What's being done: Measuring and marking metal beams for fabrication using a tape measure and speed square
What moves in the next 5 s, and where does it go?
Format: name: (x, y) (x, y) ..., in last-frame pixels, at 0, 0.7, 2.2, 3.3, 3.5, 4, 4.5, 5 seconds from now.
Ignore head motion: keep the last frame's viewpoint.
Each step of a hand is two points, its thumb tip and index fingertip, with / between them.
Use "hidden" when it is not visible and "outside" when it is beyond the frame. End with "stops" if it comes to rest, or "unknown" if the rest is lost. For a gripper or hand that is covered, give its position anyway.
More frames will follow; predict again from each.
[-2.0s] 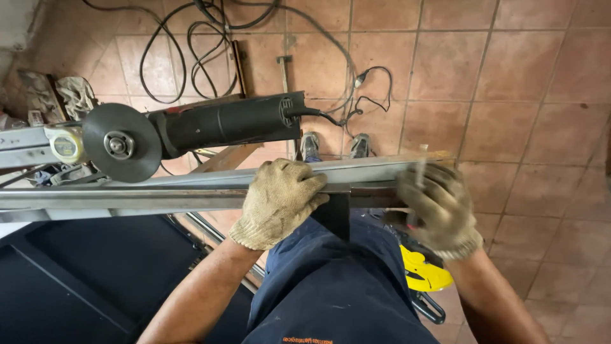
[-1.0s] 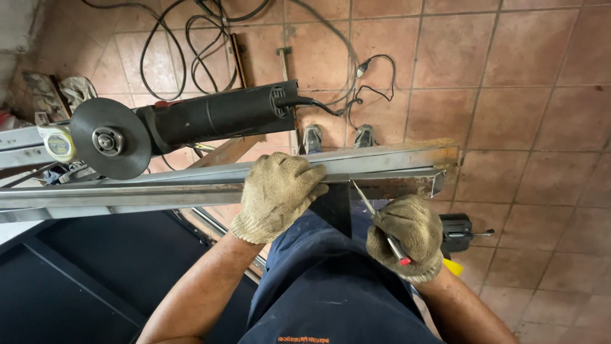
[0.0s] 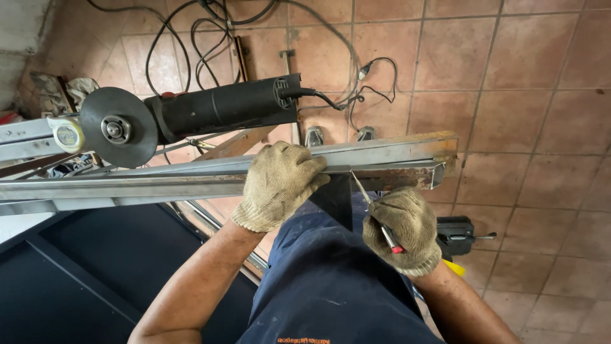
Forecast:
dark metal speed square: (335, 195) (336, 195) (337, 194) (331, 197) (345, 229) (406, 126) (374, 123) (374, 109)
red-capped scriber: (376, 213) (378, 213) (372, 218) (428, 198) (397, 216) (449, 158) (421, 140) (424, 121)
long grey steel beam: (224, 180) (224, 180) (224, 180) (215, 188) (203, 198) (175, 186) (168, 195) (167, 193)
left hand: (325, 181)/(324, 164) (320, 184)/(324, 163) (319, 183)/(325, 165) (313, 181)/(316, 166) (314, 241)/(329, 212) (257, 196)/(249, 172) (251, 203)/(244, 176) (250, 194)/(234, 182)
right hand: (372, 251)/(368, 206) (361, 219)/(368, 208) (359, 225)/(365, 214) (389, 209)/(401, 196) (389, 230)/(415, 205) (423, 155)/(444, 154) (389, 141)/(406, 142) (388, 121)/(401, 119)

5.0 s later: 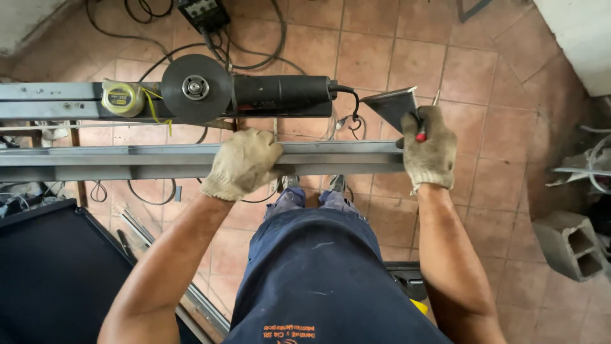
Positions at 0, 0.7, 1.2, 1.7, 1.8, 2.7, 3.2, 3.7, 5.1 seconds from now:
dark metal speed square: (393, 107) (412, 102) (406, 113) (407, 117) (410, 119) (406, 110) (409, 114) (411, 116) outside
red-capped scriber: (429, 117) (450, 126) (447, 136) (445, 144) (447, 147) (439, 138) (449, 132) (453, 131) (29, 115)
long grey steel beam: (205, 161) (209, 163) (215, 164) (212, 162) (212, 162) (211, 161) (221, 161) (221, 159) (44, 163)
left hand: (281, 172)/(270, 158) (283, 167)/(274, 154) (282, 168)/(278, 162) (287, 172)/(288, 149) (286, 177)/(288, 147) (291, 172)/(288, 158) (298, 173)/(286, 157) (328, 171)/(319, 154) outside
right hand: (404, 115)/(412, 116) (427, 109)/(434, 114) (419, 120)/(430, 120) (419, 133)/(431, 133) (421, 134)/(434, 134) (419, 132)/(422, 138) (425, 132)/(433, 136) (437, 133)/(446, 134) (41, 127)/(37, 121)

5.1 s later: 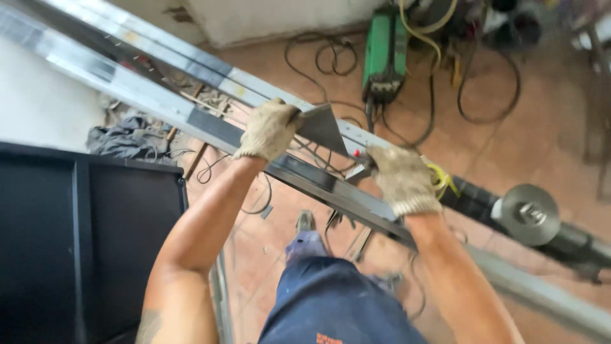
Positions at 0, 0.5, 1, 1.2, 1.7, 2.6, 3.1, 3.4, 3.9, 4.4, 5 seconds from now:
dark metal speed square: (323, 128) (315, 112) (310, 112) stops
red-capped scriber: (368, 157) (365, 141) (383, 149) (383, 149) (383, 149) (383, 149) (366, 140) (402, 171) (482, 257) (366, 284) (227, 149)
yellow tape measure: (434, 179) (434, 179) (434, 179) (434, 179) (434, 179) (434, 179) (434, 179) (434, 179) (423, 223) (349, 290) (221, 201)
long grey steel beam: (305, 179) (305, 179) (340, 191) (381, 208) (395, 218) (371, 209) (338, 192) (348, 195) stops
left hand: (303, 116)/(295, 127) (300, 102)/(293, 94) (368, 161)/(372, 151) (379, 228)/(387, 208) (364, 221)/(371, 205) (363, 226)/(365, 210) (350, 199)/(355, 182) (375, 171)/(370, 161) (415, 253)/(445, 197) (340, 288)/(342, 270) (56, 95)/(56, 99)
right hand: (370, 169)/(370, 163) (357, 146)/(365, 134) (395, 218)/(404, 205) (419, 242)/(431, 232) (448, 259)/(462, 254) (445, 268)/(452, 251) (370, 150)/(368, 145) (384, 173)/(400, 167) (425, 286)/(444, 234) (340, 313)/(345, 293) (239, 183)/(241, 179)

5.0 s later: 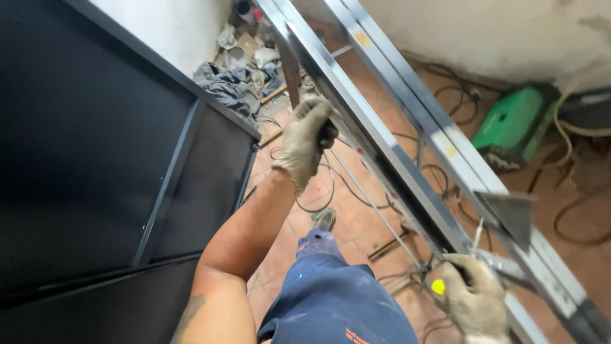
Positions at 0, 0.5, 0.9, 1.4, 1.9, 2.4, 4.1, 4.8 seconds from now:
red-capped scriber: (475, 244) (468, 202) (465, 195) (470, 203) (593, 339) outside hidden (602, 338)
yellow tape measure: (441, 288) (426, 239) (426, 234) (428, 241) outside outside hidden outside
left hand: (328, 106)/(324, 108) (312, 46)/(309, 60) (311, 45)/(308, 62) (317, 44)/(317, 66) (445, 235)/(440, 246) outside outside/(563, 332) (536, 257)/(529, 249)
right hand: (447, 267)/(443, 259) (437, 220)/(438, 221) (434, 216)/(435, 213) (437, 226)/(437, 225) (530, 338)/(536, 336) outside outside outside/(538, 336)

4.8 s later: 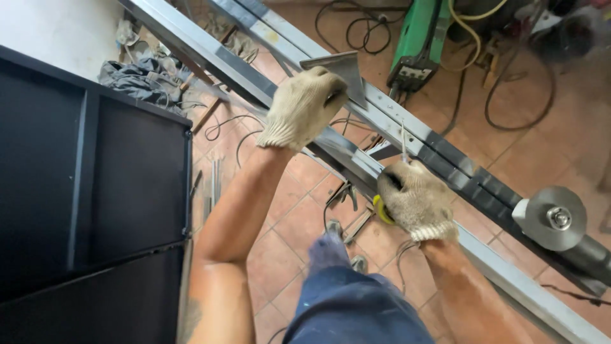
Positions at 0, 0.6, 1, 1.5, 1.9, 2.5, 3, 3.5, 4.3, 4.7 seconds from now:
dark metal speed square: (342, 74) (347, 82) (307, 68) (229, 254) (190, 155) (148, 68) (120, 22) (120, 18) (207, 124) (351, 278)
red-capped scriber: (405, 153) (370, 147) (402, 212) (324, 188) (219, 100) (202, 49) (222, 37) (214, 36) (374, 150) (516, 273)
yellow tape measure: (385, 208) (364, 208) (398, 284) (311, 254) (214, 161) (176, 100) (184, 81) (180, 80) (338, 192) (471, 318)
left hand: (342, 99)/(336, 94) (345, 66)/(337, 61) (293, 32)/(301, 40) (241, 215)/(250, 242) (191, 118)/(206, 129) (146, 27)/(164, 41) outside/(127, 9) outside (221, 78)/(243, 99) (360, 274)/(339, 270)
right hand: (379, 187)/(378, 184) (356, 173)/(364, 186) (384, 260)/(385, 252) (306, 220)/(307, 211) (202, 128)/(209, 124) (181, 76)/(195, 77) (201, 66)/(208, 71) (194, 62)/(200, 70) (341, 174)/(345, 173) (477, 291)/(488, 292)

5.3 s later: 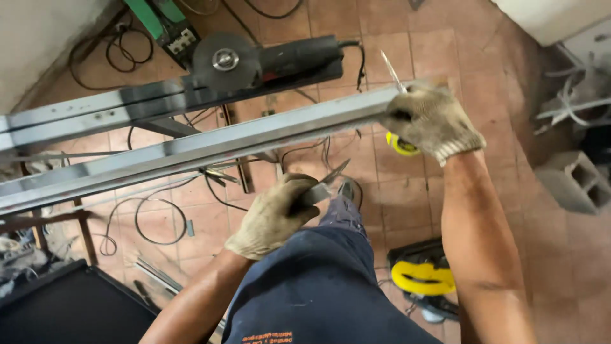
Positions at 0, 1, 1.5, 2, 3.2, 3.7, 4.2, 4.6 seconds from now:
dark metal speed square: (320, 188) (388, 92) (387, 94) (396, 82) (391, 80) stops
red-capped scriber: (397, 80) (442, 62) (440, 67) (438, 68) (433, 70) stops
yellow tape measure: (403, 142) (456, 113) (459, 118) (464, 113) (472, 103) stops
left hand: (321, 215)/(318, 184) (378, 109)/(376, 108) (373, 127)/(377, 97) (402, 124)/(398, 66) (400, 117)/(390, 71) (401, 119)/(390, 71) stops
right hand: (385, 123)/(387, 113) (438, 89)/(442, 84) (440, 93)/(442, 92) (440, 94)/(443, 97) (437, 94)/(452, 92) stops

